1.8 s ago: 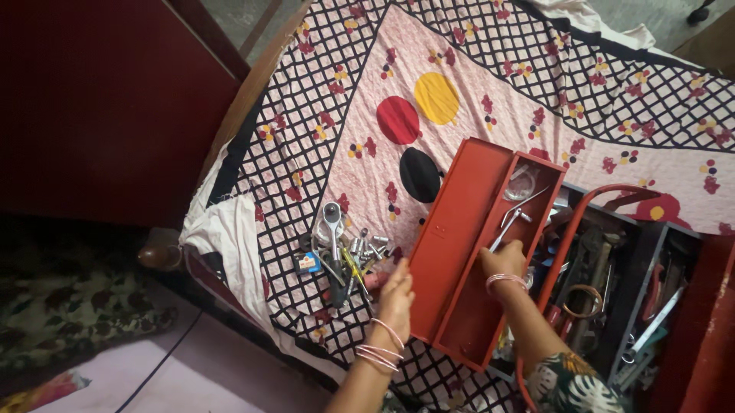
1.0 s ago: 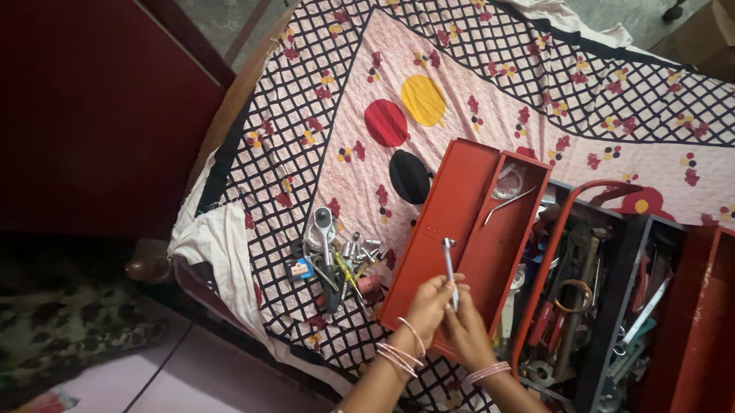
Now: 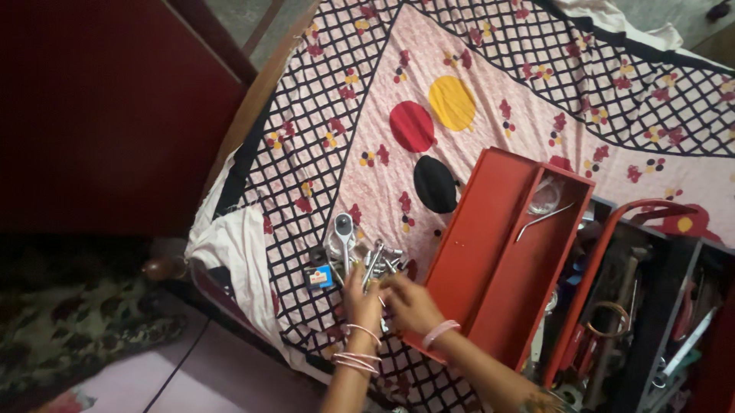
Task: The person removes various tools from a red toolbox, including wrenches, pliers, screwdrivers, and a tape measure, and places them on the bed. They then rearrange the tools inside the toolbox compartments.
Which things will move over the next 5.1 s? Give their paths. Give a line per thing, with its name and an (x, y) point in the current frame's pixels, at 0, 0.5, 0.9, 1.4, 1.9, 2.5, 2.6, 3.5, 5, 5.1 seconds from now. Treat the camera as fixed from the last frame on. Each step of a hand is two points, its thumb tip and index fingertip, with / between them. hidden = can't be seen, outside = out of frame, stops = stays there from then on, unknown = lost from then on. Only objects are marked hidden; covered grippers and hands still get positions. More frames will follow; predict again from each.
thin bent metal tool: (544, 218) (544, 218) (544, 220) (548, 237) (519, 222) (364, 267) (379, 265) stops
small clear plastic packet: (546, 196) (546, 196) (546, 196) (546, 196) (546, 196) (546, 196) (546, 196) (539, 204) (385, 238) (385, 238)
left hand: (375, 278)/(363, 263) (514, 266)/(517, 248) (525, 258)/(524, 238) (533, 256)/(530, 247) (508, 258)/(515, 255) (366, 275)/(358, 267) (356, 279)/(344, 270) (519, 245)/(521, 231) (346, 313)/(333, 295) (361, 322)/(350, 302)
right hand: (391, 297)/(386, 292) (528, 242)/(534, 240) (517, 240)/(526, 242) (530, 267)/(529, 266) (505, 269)/(506, 262) (381, 296)/(378, 284) (387, 303)/(380, 292) (532, 217)/(556, 189) (397, 332)/(396, 309) (414, 356)/(406, 331)

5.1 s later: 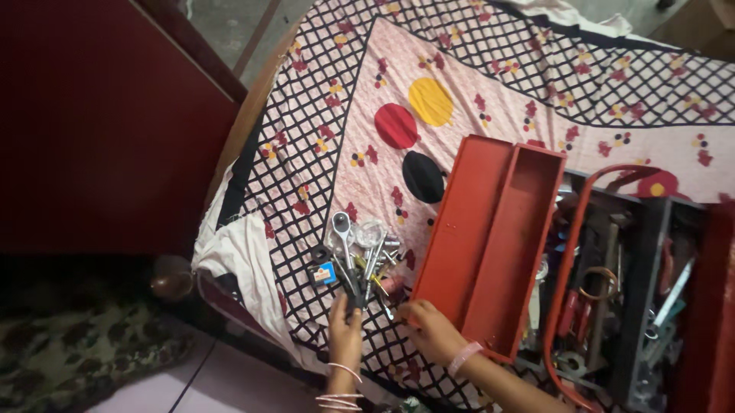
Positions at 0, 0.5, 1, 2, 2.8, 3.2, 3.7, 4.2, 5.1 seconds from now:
silver ring wrench: (673, 294) (673, 294) (673, 294) (673, 294) (673, 294) (673, 294) (673, 294) (673, 294) (660, 268)
left hand: (358, 310)/(345, 293) (438, 338)/(431, 311) (421, 352)/(419, 329) (618, 396)/(611, 365) (641, 385)/(639, 357) (631, 362)/(627, 328) (616, 349)/(628, 304) (621, 344)/(622, 312) (611, 329)/(612, 305)
right hand: (410, 331)/(400, 309) (448, 364)/(445, 337) (459, 388)/(454, 366) (612, 390)/(612, 370) (648, 368)/(645, 352) (670, 351)/(703, 330) (673, 346)/(697, 327) (678, 347)/(703, 326) (620, 305)/(637, 294)

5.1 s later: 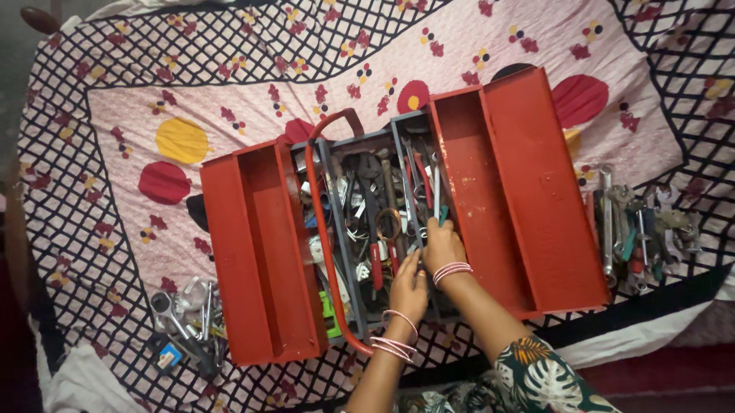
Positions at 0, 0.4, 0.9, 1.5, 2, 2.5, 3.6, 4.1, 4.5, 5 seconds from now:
silver ring wrench: (436, 195) (429, 215) (449, 270) (469, 271) (473, 267) (497, 232) (599, 138) (573, 107) (571, 118) (571, 118)
left hand: (421, 273)/(417, 249) (421, 275)/(417, 251) (433, 292)/(428, 268) (477, 310)/(474, 279) (481, 304)/(483, 279) (504, 287)/(503, 254) (600, 181)/(599, 146) (590, 179)/(585, 144) (495, 231)/(478, 198) (425, 255)/(414, 230)
right hand: (427, 244)/(434, 227) (433, 252)/(443, 237) (459, 304)/(447, 290) (474, 313)/(467, 302) (481, 301)/(475, 301) (505, 270)/(493, 273) (590, 160)/(577, 156) (585, 156)/(584, 148) (541, 224)/(540, 212) (430, 254)/(436, 235)

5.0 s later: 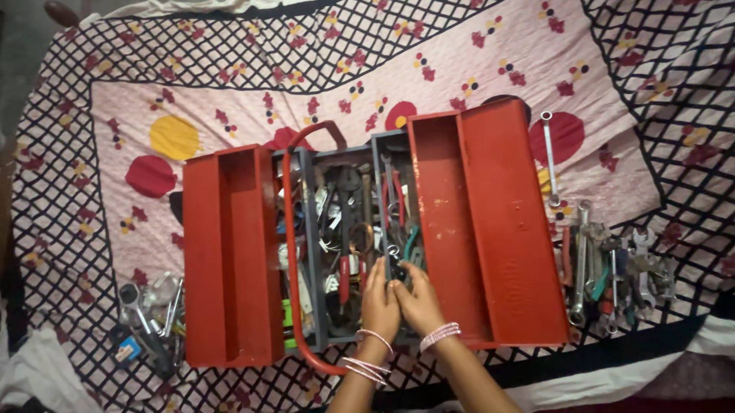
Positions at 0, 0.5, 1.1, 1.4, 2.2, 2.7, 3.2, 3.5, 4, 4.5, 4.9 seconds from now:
teal-handled pliers: (410, 244) (408, 248) (404, 240) (396, 250) (506, 215) (576, 143) (557, 146) stops
left hand: (390, 282)/(381, 257) (386, 284)/(387, 259) (386, 267)/(386, 252) (382, 257)/(387, 245) (482, 247)/(485, 226) (544, 212)/(544, 189) (495, 237)/(499, 220) (408, 270)/(410, 254) (393, 278)/(392, 260) (389, 277)/(390, 258) (387, 280)/(388, 260)
right hand: (397, 282)/(405, 262) (397, 266)/(411, 255) (402, 251)/(400, 260) (401, 269)/(392, 280) (528, 243)/(504, 242) (594, 167)/(584, 165) (514, 236)/(515, 230) (413, 271)/(413, 258) (407, 266)/(401, 250) (405, 264)/(406, 258) (404, 260)/(406, 255)

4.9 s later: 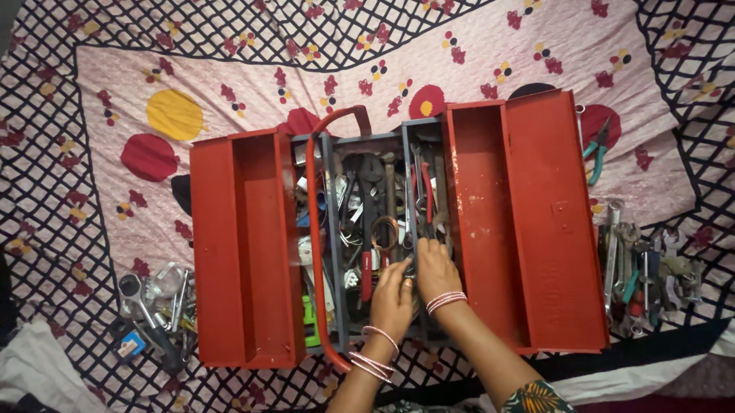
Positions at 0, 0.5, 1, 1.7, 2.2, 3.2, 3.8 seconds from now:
small chrome socket: hidden hidden hidden hidden (421, 267) (534, 229) (614, 153)
left hand: (407, 280)/(408, 258) (410, 278)/(410, 258) (409, 279)/(410, 258) (409, 278)/(409, 258) (411, 281)/(411, 261) (521, 255)/(527, 228) (633, 197)/(643, 175)
right hand: (423, 257)/(425, 253) (423, 259)/(425, 250) (417, 261)/(424, 244) (423, 263)/(432, 254) (430, 259)/(435, 258) (547, 236)/(543, 224) (628, 155)/(619, 158)

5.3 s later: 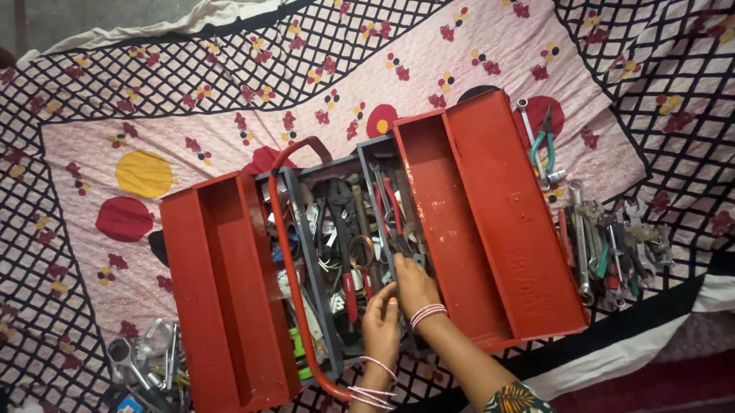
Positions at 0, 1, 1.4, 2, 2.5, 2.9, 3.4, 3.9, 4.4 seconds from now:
small chrome socket: hidden hidden hidden hidden hidden (406, 279) (451, 261) (537, 199) (556, 174)
left hand: (393, 299)/(394, 285) (391, 301)/(393, 287) (387, 303)/(388, 290) (386, 306)/(388, 292) (392, 293)/(393, 280) (397, 291)/(397, 277) (430, 265)/(432, 246) (536, 229)/(532, 200) (563, 209)/(566, 184)
right hand: (402, 276)/(400, 264) (403, 275)/(399, 257) (408, 272)/(400, 253) (405, 268)/(399, 253) (402, 264)/(407, 256) (408, 286)/(407, 278) (464, 253)/(442, 248) (550, 189)/(537, 187) (578, 179)/(567, 174)

